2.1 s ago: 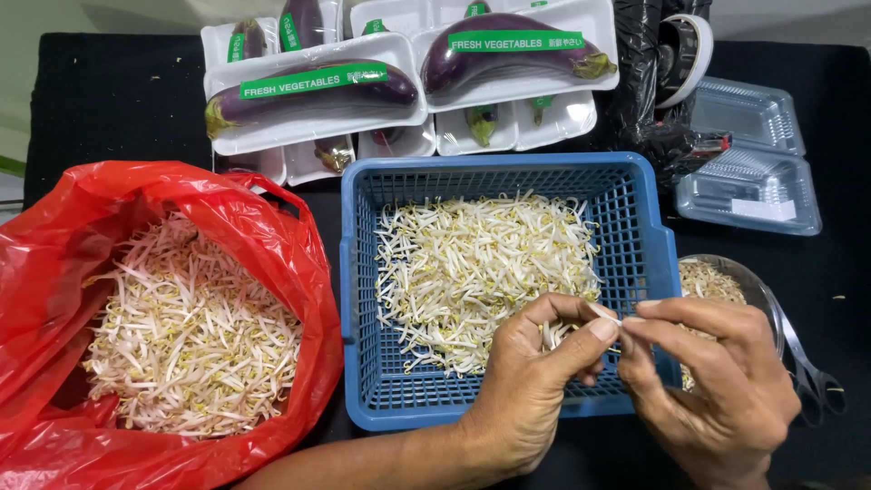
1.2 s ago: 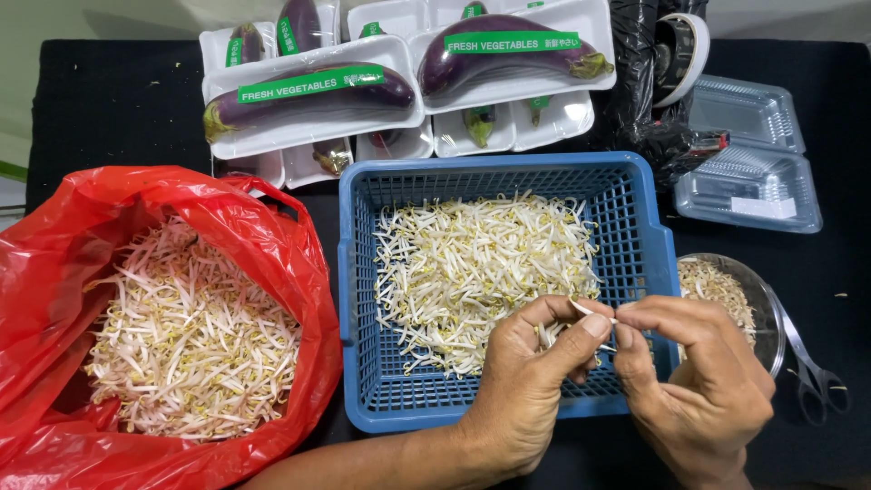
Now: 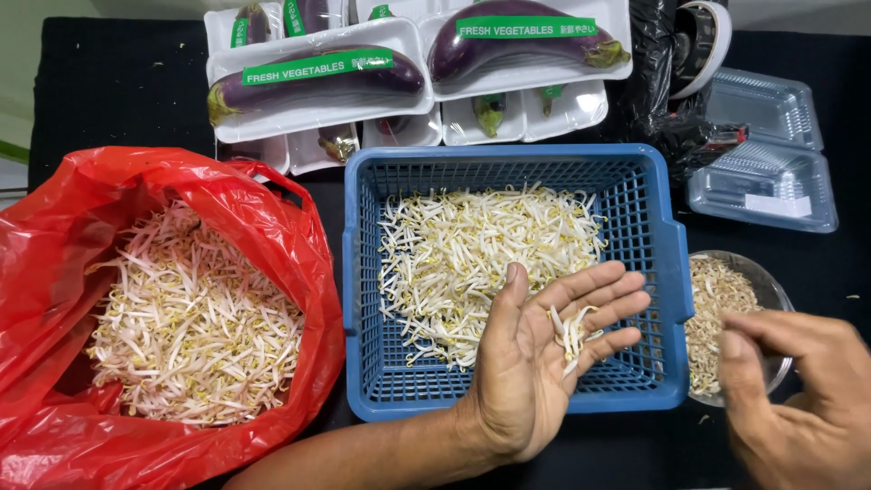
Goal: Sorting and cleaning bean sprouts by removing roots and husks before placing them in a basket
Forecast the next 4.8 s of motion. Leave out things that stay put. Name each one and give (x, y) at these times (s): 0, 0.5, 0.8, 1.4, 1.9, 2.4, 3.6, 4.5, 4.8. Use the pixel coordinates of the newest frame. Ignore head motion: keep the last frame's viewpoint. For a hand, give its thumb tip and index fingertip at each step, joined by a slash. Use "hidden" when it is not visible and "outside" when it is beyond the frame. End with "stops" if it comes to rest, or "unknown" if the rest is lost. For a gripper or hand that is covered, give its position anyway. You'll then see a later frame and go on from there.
handful of bean sprouts: (572, 333) (542, 318) (538, 318) (532, 305) (528, 304) (536, 311) (572, 344) (575, 360) (565, 335)
single bean sprout: hidden (559, 311) (562, 290) (582, 270) (570, 273) (580, 286) hidden hidden hidden
left hand: (512, 266)/(622, 271) (495, 258)/(588, 253) (530, 273)/(579, 260) (588, 289)/(581, 270) (577, 282)/(578, 272) (583, 292)/(582, 287) (534, 268)/(617, 271) (592, 299)/(603, 295) (608, 316)/(609, 314)
right hand: (727, 334)/(731, 312) (552, 327)/(548, 310) (587, 302)/(571, 287) (596, 272)/(615, 272) (633, 278)/(619, 263) (601, 284)/(599, 300) (595, 334)/(593, 304) (608, 307)/(615, 311) (617, 301)/(617, 310)

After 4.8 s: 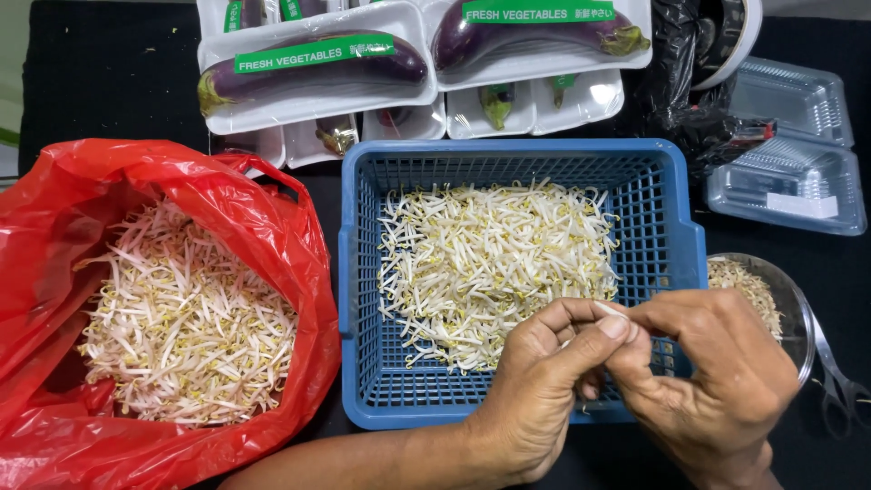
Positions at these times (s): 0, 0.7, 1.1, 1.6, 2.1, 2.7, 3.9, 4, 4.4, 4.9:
handful of bean sprouts: (572, 343) (581, 351) (590, 363) (586, 370) (566, 338) (571, 350) (573, 357) (576, 361) (574, 345) (604, 351)
single bean sprout: hidden hidden hidden hidden hidden hidden (641, 332) (646, 334) (654, 340) (627, 343)
left hand: (619, 325)/(620, 322) (528, 263)/(636, 285) (554, 275)/(649, 297) (567, 287)/(643, 310) (625, 328)/(622, 321) (555, 281)/(620, 301) (565, 287)/(631, 286) (580, 294)/(638, 297) (638, 339)/(649, 325) (614, 313)/(625, 315)
right hand: (630, 311)/(629, 320) (783, 322)/(794, 309) (650, 381)/(632, 343) (647, 378)/(624, 352) (631, 340)/(639, 339) (719, 317)/(709, 320) (674, 337)/(668, 328) (675, 338)/(670, 329) (702, 362)/(697, 350) (637, 353)/(666, 326)

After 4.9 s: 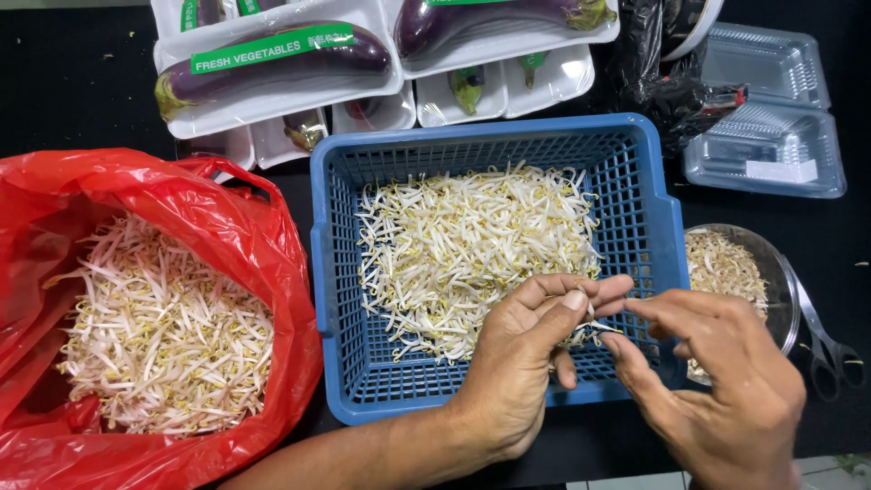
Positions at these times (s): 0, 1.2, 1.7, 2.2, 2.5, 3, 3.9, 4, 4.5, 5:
handful of bean sprouts: (577, 333) (545, 346) (563, 348) (557, 351) (561, 340) (551, 330) (563, 343) (561, 345) hidden hidden
single bean sprout: hidden hidden hidden hidden hidden hidden (567, 335) (563, 338) (616, 319) (594, 299)
left hand: (585, 295)/(596, 296) (538, 271)/(594, 285) (526, 264)/(606, 270) (536, 268)/(617, 279) (553, 280)/(616, 293) (608, 312)/(610, 308) (537, 272)/(618, 269) (537, 274)/(612, 260) (609, 338)/(614, 304) (596, 308)/(608, 311)
right hand: (611, 333)/(637, 305) (669, 296)/(667, 301) (612, 378)/(611, 350) (579, 362)/(571, 340) (592, 348)/(600, 324) (612, 303)/(630, 309) (613, 348)/(617, 321) (591, 346)/(590, 323) (631, 298)/(646, 307) (620, 306)/(624, 310)

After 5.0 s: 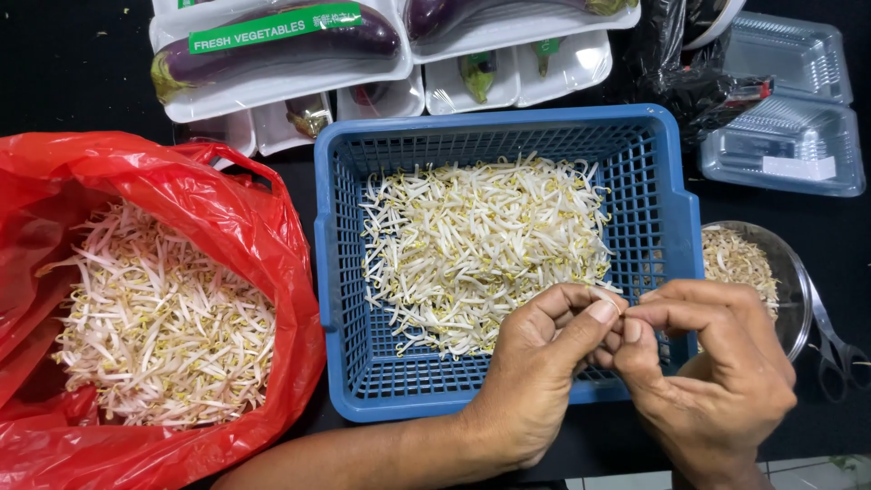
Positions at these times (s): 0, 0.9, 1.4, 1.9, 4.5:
left hand: (611, 308)/(622, 311) (519, 261)/(617, 261) (550, 261)/(671, 276) (870, 377)/(856, 319) (120, 306)/(80, 272)
right hand: (635, 306)/(639, 311) (574, 384)/(557, 354) (791, 337)/(794, 335) (861, 374)/(863, 381) (733, 170)/(720, 149)

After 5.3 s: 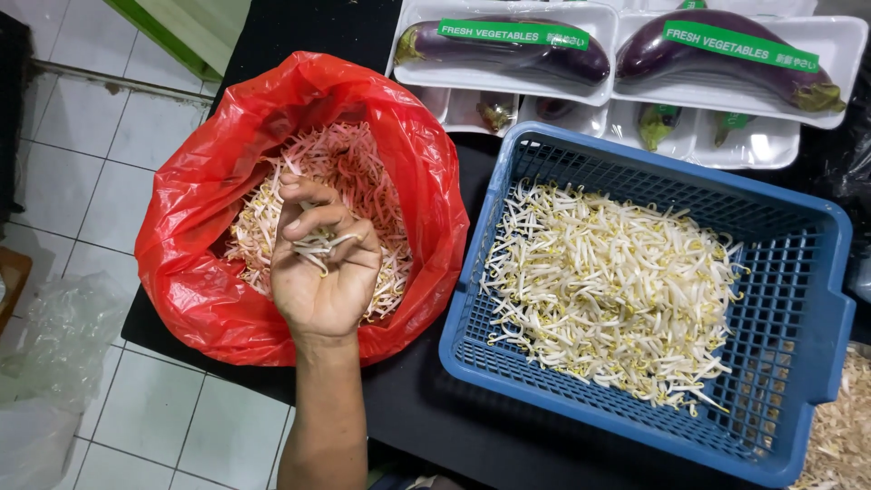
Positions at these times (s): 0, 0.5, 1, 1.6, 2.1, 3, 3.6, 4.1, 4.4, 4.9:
handful of bean sprouts: (318, 246) (324, 245) (350, 249) (540, 312) (600, 330) hidden hidden (589, 336) (603, 345) (594, 344)
left hand: (296, 201)/(285, 185) (307, 202)/(311, 176) (346, 201)/(349, 192) (551, 258)/(595, 270) (615, 286)/(657, 319) (628, 305)/(628, 338) (648, 321)/(652, 353) (607, 287)/(667, 300) (612, 288)/(693, 314) (612, 298)/(677, 305)
right hand: (430, 212)/(430, 172) (313, 208)/(310, 165) (804, 351)/(805, 309) (623, 336)/(622, 329) (689, 315)/(694, 309) (638, 307)/(651, 305) (670, 308)/(678, 328) outside (803, 437)/(792, 411) (647, 354)/(660, 335)

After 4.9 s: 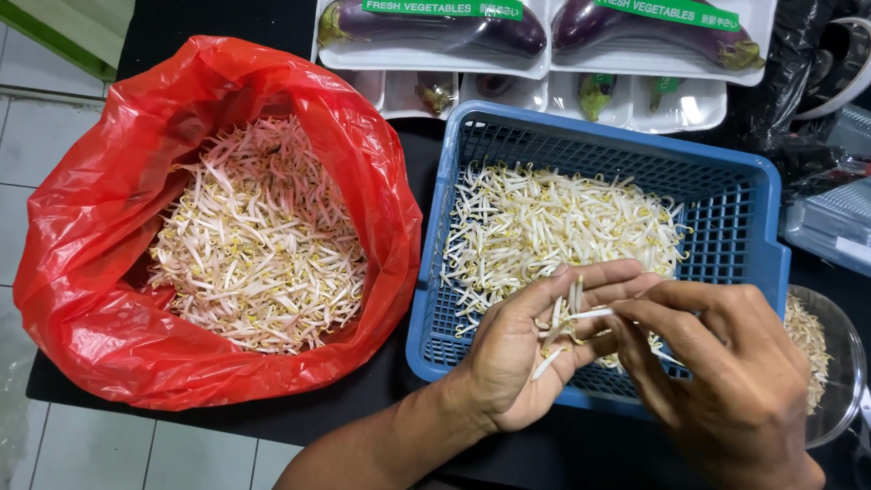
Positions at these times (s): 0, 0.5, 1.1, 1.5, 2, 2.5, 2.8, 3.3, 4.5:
handful of bean sprouts: (562, 318) (568, 306) (560, 317) (563, 315) (556, 306) (566, 321) (560, 299) (565, 312) (568, 328)
single bean sprout: (591, 313) (616, 291) hidden hidden hidden hidden hidden hidden hidden
single bean sprout: hidden hidden hidden hidden hidden (629, 304) (613, 287) (616, 298) hidden
left hand: (575, 269)/(636, 268) (621, 304)/(628, 302) (543, 248)/(634, 265) (538, 241)/(632, 258) (529, 245)/(624, 262) (596, 307)/(625, 288) (613, 302)/(618, 291) (629, 310)/(635, 298) (548, 257)/(646, 282)
right hand: (615, 321)/(625, 300) (637, 304)/(656, 297) (834, 367)/(820, 391) (657, 405)/(635, 365) (567, 380)/(538, 360) (661, 304)/(671, 293) (628, 306)/(647, 296) (642, 313)/(652, 298) (751, 392)/(750, 362)

